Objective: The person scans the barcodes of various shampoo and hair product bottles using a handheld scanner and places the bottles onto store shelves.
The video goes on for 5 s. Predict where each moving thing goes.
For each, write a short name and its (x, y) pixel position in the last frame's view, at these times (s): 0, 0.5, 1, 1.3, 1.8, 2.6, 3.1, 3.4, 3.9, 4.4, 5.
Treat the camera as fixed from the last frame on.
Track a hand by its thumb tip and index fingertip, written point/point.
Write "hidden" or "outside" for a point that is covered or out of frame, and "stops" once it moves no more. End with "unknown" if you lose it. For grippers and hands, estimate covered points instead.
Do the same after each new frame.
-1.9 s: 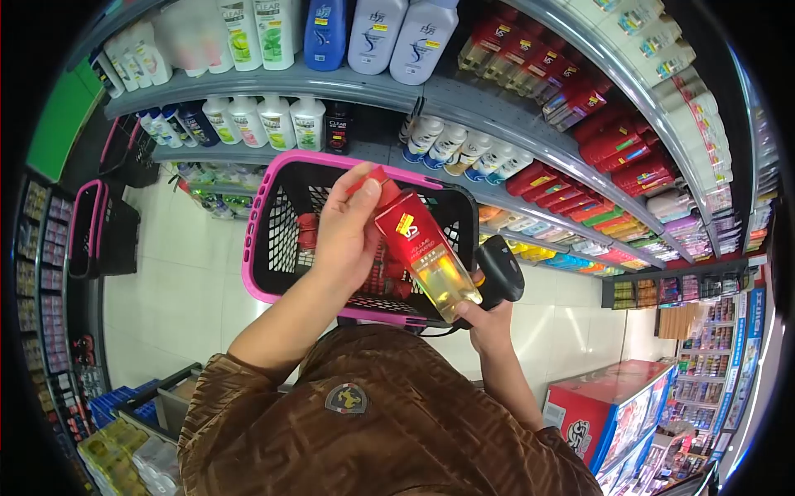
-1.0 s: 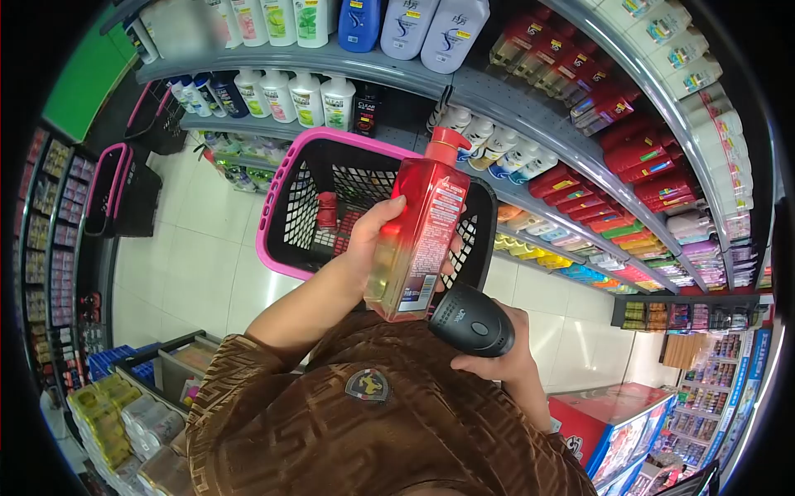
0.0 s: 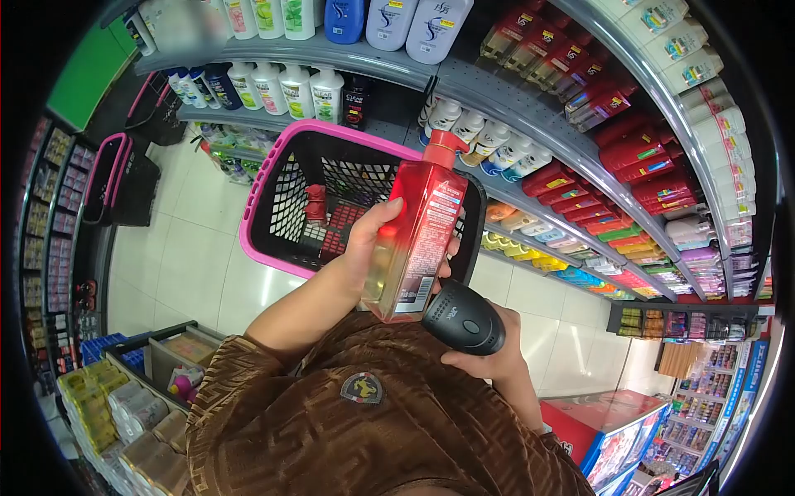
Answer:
red pump shampoo bottle with yellowish base: (416, 233) (448, 234) (421, 215) (400, 218) (367, 225) (372, 232) (365, 226) (353, 220) (343, 229) (368, 236) (503, 261)
black handheld barcode scanner: (463, 320) (494, 315) (484, 328) (450, 341) (421, 343) (420, 350) (409, 348) (396, 347) (391, 350) (418, 349) (536, 332)
left hand: (394, 195)/(456, 216) (427, 192)/(484, 213) (390, 172)/(469, 199) (367, 172)/(452, 208) (338, 182)/(422, 211) (342, 185)/(431, 222) (337, 178)/(426, 217) (324, 173)/(412, 211) (314, 182)/(402, 217) (340, 188)/(421, 225) (490, 226)/(526, 251)
right hand: (437, 361)/(457, 302) (472, 356)/(487, 303) (442, 361)/(478, 303) (404, 376)/(443, 318) (377, 378)/(414, 315) (375, 385)/(415, 330) (364, 376)/(407, 332) (356, 375)/(397, 335) (353, 378)/(393, 338) (375, 376)/(415, 325) (507, 356)/(529, 315)

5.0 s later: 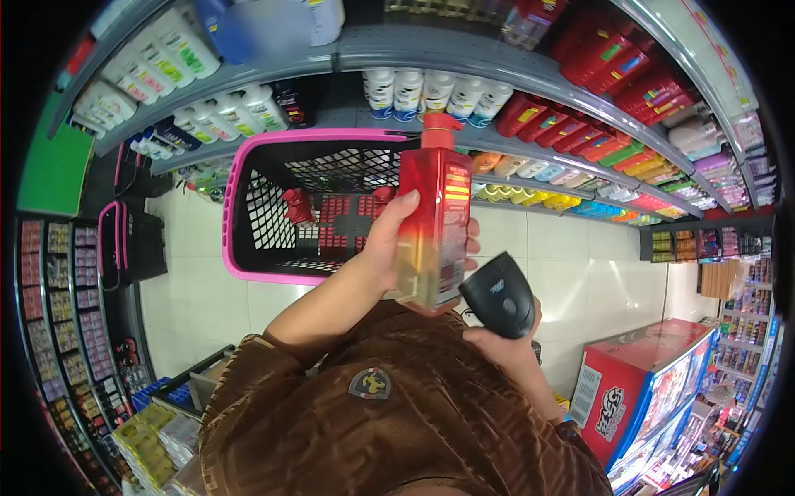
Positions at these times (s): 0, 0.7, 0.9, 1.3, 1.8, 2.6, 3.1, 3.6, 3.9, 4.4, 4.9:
red pump shampoo bottle with yellowish base: (434, 223) (536, 83) (508, 19) (507, 9) (496, 1) (502, 10) stops
black handheld barcode scanner: (499, 298) (605, 239) (605, 245) (612, 249) (603, 244) (593, 252) (583, 253) (568, 264) (573, 252) (588, 228) (605, 246)
red pump shampoo bottle with clear base: hidden hidden hidden hidden hidden hidden hidden (390, 198) (425, 189) (591, 193) (573, 190)
left hand: (405, 189)/(466, 203) (559, 133)/(539, 78) (530, 56)/(496, 5) (524, 36)/outside (506, 34)/(480, 12) (518, 35)/outside (396, 226)/(390, 215) (411, 204)/(401, 189) (433, 190)/(424, 172) (588, 178)/(565, 143) (592, 143)/(563, 119)
right hand: (461, 333)/(490, 277) (592, 248)/(588, 236) (593, 254)/(589, 244) (600, 259)/(596, 253) (591, 254)/(587, 247) (579, 264)/(576, 257) (565, 262)/(563, 256) (551, 273)/(550, 267) (558, 262)/(555, 259) (564, 259)/(567, 227) (568, 258)/(583, 226)

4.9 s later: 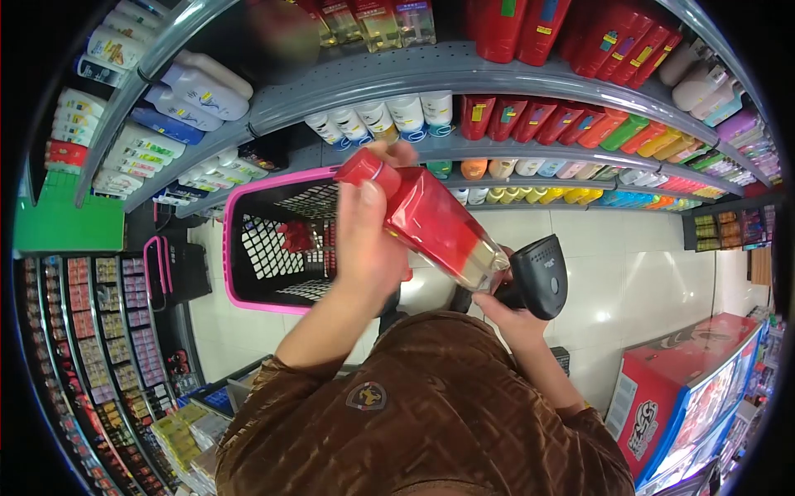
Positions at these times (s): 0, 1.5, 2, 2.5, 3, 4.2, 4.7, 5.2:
black handheld barcode scanner: (537, 278) (255, 345) (262, 349) (259, 349) (302, 322) (263, 329) (268, 339) (274, 340)
red pump shampoo bottle with clear base: (432, 223) (197, 280) (199, 286) (209, 281) (239, 266) (241, 281) (245, 291) (250, 303)
left hand: (357, 184)/(384, 142) (181, 270)/(211, 264) (180, 272)/(213, 268) (187, 268)/(230, 261) (224, 256)/(243, 229) (224, 256)/(249, 263) (231, 261)/(258, 275) (246, 272)/(251, 288)
right hand: (474, 298)/(501, 254) (258, 362)/(252, 330) (264, 367)/(259, 338) (260, 367)/(257, 337) (284, 335)/(292, 310) (253, 326)/(257, 301) (256, 335)/(259, 309) (260, 336)/(259, 313)

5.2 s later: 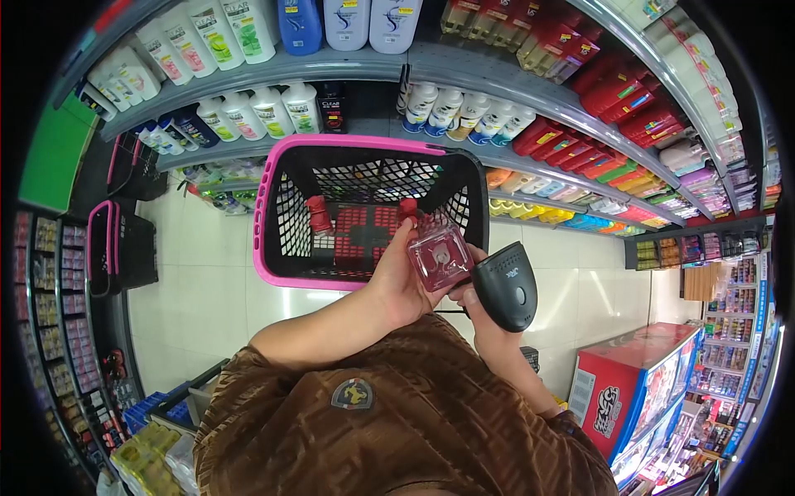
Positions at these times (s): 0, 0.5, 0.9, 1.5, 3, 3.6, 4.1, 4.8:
black handheld barcode scanner: (506, 288) (504, 285) (503, 294) (518, 303) (567, 257) (603, 262) (601, 257) (595, 256)
red pump shampoo bottle with clear base: (437, 253) (436, 249) (414, 222) (450, 243) (533, 145) (521, 32) stops
left hand: (409, 219)/(458, 232) (402, 217)/(453, 229) (373, 191)/(433, 205) (427, 241)/(457, 210) (551, 203)/(527, 152) (531, 62)/(506, 31) (531, 63)/(495, 42) (533, 61)/(497, 39)
right hand: (458, 293)/(467, 262) (458, 292)/(466, 264) (460, 301)/(461, 274) (477, 312)/(481, 288) (542, 260)/(559, 227) (589, 265)/(595, 250) (590, 267)/(591, 256) (584, 265)/(583, 258)

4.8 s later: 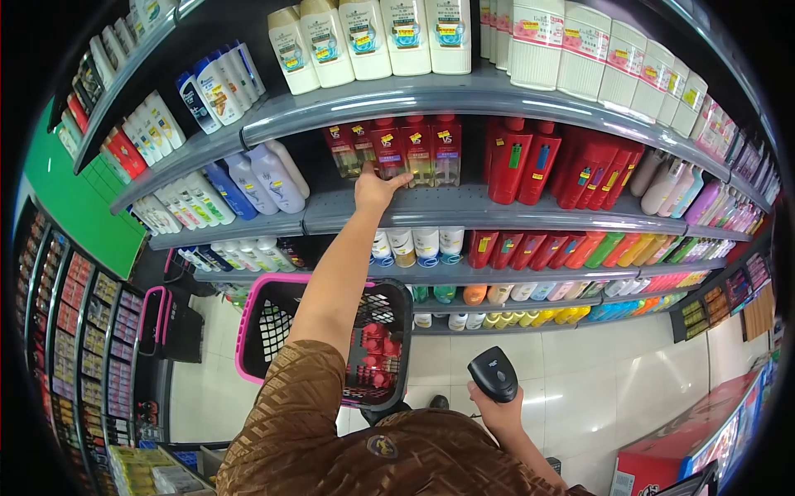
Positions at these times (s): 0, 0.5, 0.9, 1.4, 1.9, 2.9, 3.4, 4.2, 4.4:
black handheld barcode scanner: (493, 376) (482, 380) (468, 386) (479, 391) (471, 392) (486, 404) (464, 397) (432, 342) (460, 347)
red pump shampoo bottle with clear base: hidden hidden hidden hidden hidden (391, 343) (378, 348) (341, 348) (368, 328)
left hand: (410, 176)/(378, 168) (410, 179)/(377, 168) (410, 184)/(377, 170) (411, 183)/(378, 169) (410, 185)/(380, 170) (395, 352)/(380, 340) (390, 348)/(389, 345) (272, 360)/(291, 321) (302, 315)/(316, 283)
right hand: (471, 388)/(477, 380) (459, 393)/(466, 385) (446, 399)/(454, 387) (455, 403)/(463, 396) (448, 404)/(457, 392) (461, 416)/(471, 403) (446, 408)/(458, 389) (415, 353)/(410, 337) (440, 355)/(436, 335)

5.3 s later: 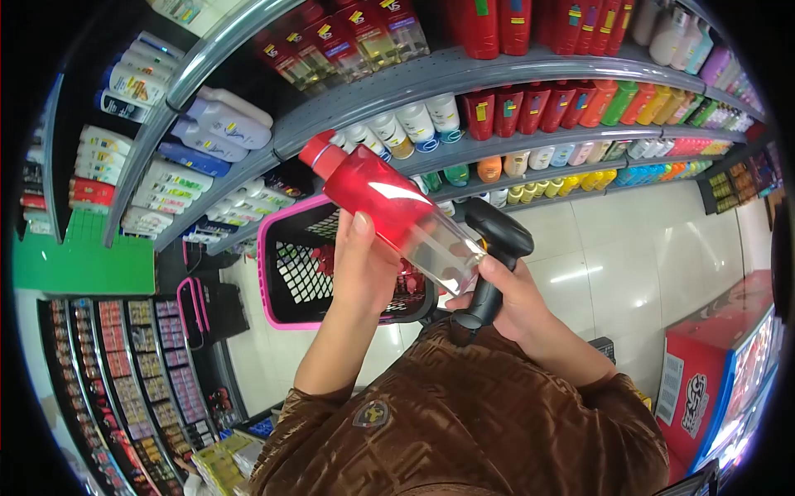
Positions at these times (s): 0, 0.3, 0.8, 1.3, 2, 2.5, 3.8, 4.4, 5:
black handheld barcode scanner: (496, 241) (520, 239) (521, 245) (449, 265) (324, 342) (197, 358) (259, 324) (337, 303) (402, 266)
red pump shampoo bottle with clear base: (395, 211) (422, 226) (407, 224) (345, 263) (268, 298) (222, 309) (234, 308) (266, 298) (301, 292)
left hand: (349, 212)/(379, 175) (370, 205)/(416, 191) (400, 252)/(394, 176) (373, 318)/(330, 212) (235, 316)/(270, 259) (211, 324)/(247, 277) (200, 328)/(245, 291) (222, 321)/(274, 292) (252, 337)/(298, 270)
right hand: (485, 253)/(464, 241) (506, 260)/(492, 248) (492, 277)/(485, 249) (428, 274)/(421, 271) (308, 323)/(318, 319) (211, 337)/(217, 333) (261, 316)/(263, 311) (318, 304)/(323, 302) (370, 279)/(372, 276)

